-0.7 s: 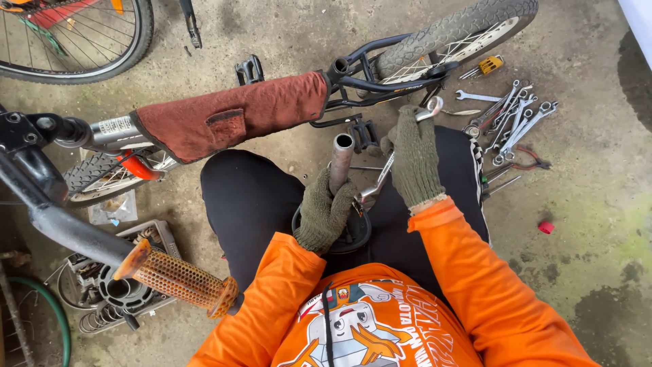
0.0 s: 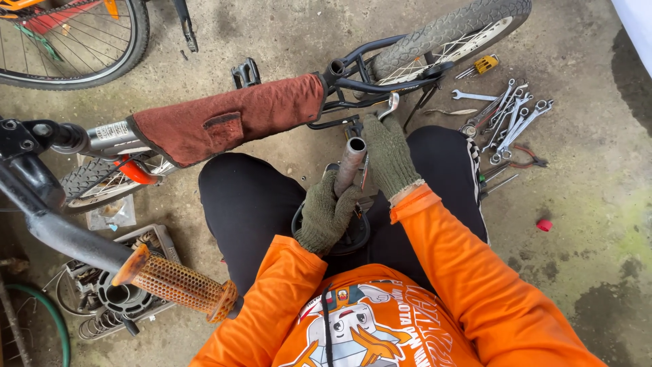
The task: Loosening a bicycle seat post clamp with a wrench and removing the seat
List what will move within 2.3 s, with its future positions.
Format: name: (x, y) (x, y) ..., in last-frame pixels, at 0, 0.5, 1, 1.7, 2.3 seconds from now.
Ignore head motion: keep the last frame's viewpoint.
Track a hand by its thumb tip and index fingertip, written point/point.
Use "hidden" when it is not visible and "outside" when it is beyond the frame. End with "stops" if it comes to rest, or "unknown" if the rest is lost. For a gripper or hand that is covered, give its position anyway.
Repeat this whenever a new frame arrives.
silver ring wrench: (374, 152) (355, 241) (419, 207) (388, 159) (362, 226)
black bicycle seat with metal post: (341, 191) (315, 187) (329, 191) (337, 190) (319, 191)
left hand: (357, 185)/(356, 185) (311, 148)/(316, 160) (342, 164)/(337, 170) (352, 183)/(353, 182) (323, 157)/(325, 169)
right hand: (370, 121)/(365, 123) (335, 256)/(334, 253) (421, 183)/(399, 189) (387, 127)/(377, 130) (335, 228)/(331, 227)

